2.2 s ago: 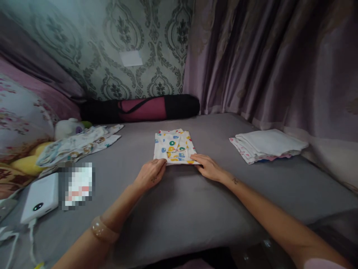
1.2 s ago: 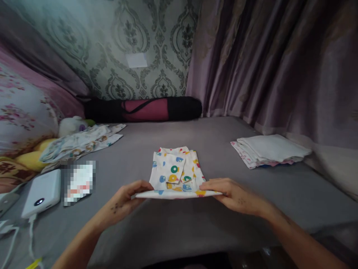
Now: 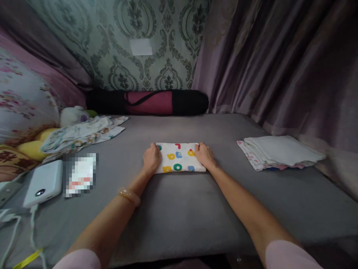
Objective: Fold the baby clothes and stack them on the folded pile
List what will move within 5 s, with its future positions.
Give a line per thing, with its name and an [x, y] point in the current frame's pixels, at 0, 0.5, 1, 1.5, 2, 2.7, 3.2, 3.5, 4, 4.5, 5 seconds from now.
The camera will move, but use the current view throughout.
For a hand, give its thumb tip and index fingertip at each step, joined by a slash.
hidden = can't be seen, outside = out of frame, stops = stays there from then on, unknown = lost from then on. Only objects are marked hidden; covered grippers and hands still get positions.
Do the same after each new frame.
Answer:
left hand: [158, 147]/[157, 149] [160, 164]/[151, 173] [162, 169]/[154, 178] [157, 155]/[156, 159] [175, 154]/[174, 147] [179, 155]/[177, 147] [174, 155]/[170, 147] [169, 155]/[164, 147] [162, 154]/[160, 148] [155, 149]/[157, 145] [162, 149]/[162, 144]
right hand: [197, 145]/[198, 148] [202, 163]/[206, 171] [198, 167]/[204, 175] [201, 151]/[200, 156] [178, 157]/[176, 147] [181, 155]/[182, 146] [186, 154]/[188, 146] [191, 154]/[193, 146] [171, 155]/[174, 146] [162, 154]/[164, 145] [172, 153]/[173, 145]

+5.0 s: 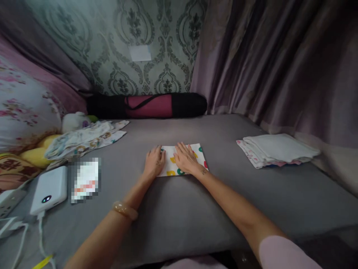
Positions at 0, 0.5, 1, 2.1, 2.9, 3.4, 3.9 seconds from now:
left hand: [164, 152]/[164, 147] [176, 156]/[174, 150] unknown
right hand: [174, 155]/[175, 147] [185, 154]/[187, 146] [192, 149]/[191, 147] [216, 165]/[202, 162] [184, 156]/[183, 149] [189, 155]/[191, 147] [189, 154]/[191, 146]

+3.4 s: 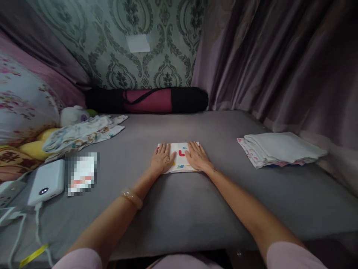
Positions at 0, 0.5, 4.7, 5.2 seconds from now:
colorful letter-print baby garment: [180, 157] [176, 160] [287, 143] hidden
left hand: [175, 153]/[169, 145] [164, 150]/[163, 145] [275, 148]/[265, 137] [175, 150]/[175, 144]
right hand: [187, 152]/[189, 144] [187, 150]/[189, 143] [292, 135]/[288, 136] unknown

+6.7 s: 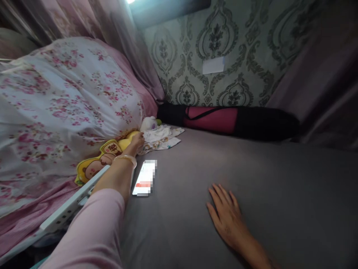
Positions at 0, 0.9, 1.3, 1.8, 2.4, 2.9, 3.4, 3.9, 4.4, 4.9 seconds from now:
white baby shirt with blue trim: [157, 136] [174, 125] [224, 172] [244, 185] [309, 234] [292, 225] [270, 213] [273, 216] [290, 237] [277, 190]
left hand: [143, 140]/[144, 135] [166, 96]/[166, 88] [228, 119]/[227, 107] [271, 160]/[254, 145] [259, 209]/[253, 202] [259, 205]/[245, 187] [241, 186]/[235, 177] [242, 193]/[227, 178] [273, 194]/[249, 174] [251, 140]/[247, 135]
right hand: [209, 205]/[209, 190] [212, 205]/[209, 191] [253, 202]/[250, 199] [256, 192]/[256, 190] outside/[346, 197] [346, 210]/[333, 202] [340, 201]/[321, 191] outside/[346, 182] unknown

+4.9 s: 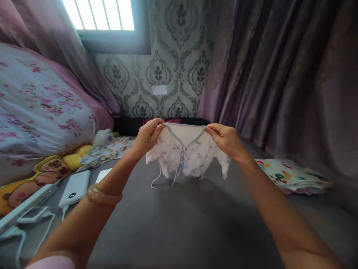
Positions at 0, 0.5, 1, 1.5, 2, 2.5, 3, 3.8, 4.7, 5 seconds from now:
white baby shirt with blue trim: [185, 152] [184, 179] [182, 200] [181, 182] [180, 173] [181, 173] [181, 174] [182, 175] [182, 172] [181, 172]
left hand: [164, 126]/[166, 126] [153, 126]/[152, 129] [167, 164]/[165, 168] [169, 153]/[166, 156] [172, 150]/[169, 150] [198, 161]/[197, 157] [201, 162]/[198, 156] [202, 165]/[198, 156] [170, 155]/[169, 148] [148, 167]/[143, 165]
right hand: [206, 130]/[203, 129] [218, 135]/[216, 135] [193, 165]/[196, 169] [191, 156]/[194, 158] [200, 145]/[200, 155] [205, 161]/[211, 161] unknown

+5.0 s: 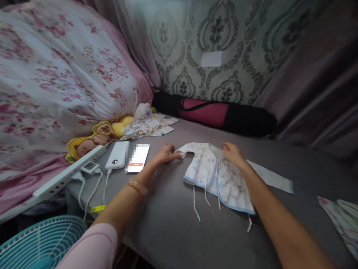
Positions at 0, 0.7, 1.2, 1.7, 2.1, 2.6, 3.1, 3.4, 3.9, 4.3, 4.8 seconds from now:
left hand: [181, 156]/[175, 151] [171, 143]/[176, 143] [176, 139]/[171, 141] [179, 135]/[177, 137] [178, 137]/[176, 135] [172, 137]/[172, 137] [172, 137]/[170, 137] [175, 147]/[175, 144] [208, 185]/[206, 181] [206, 177]/[206, 181] [217, 185]/[216, 189]
right hand: [222, 149]/[219, 146] [196, 146]/[198, 141] [200, 147]/[199, 143] [200, 148]/[198, 146] [200, 147]/[198, 145] [194, 147]/[199, 142] [194, 145]/[198, 141] [221, 156]/[218, 152] [218, 189]/[218, 186] [222, 184]/[224, 184] [224, 178]/[224, 177]

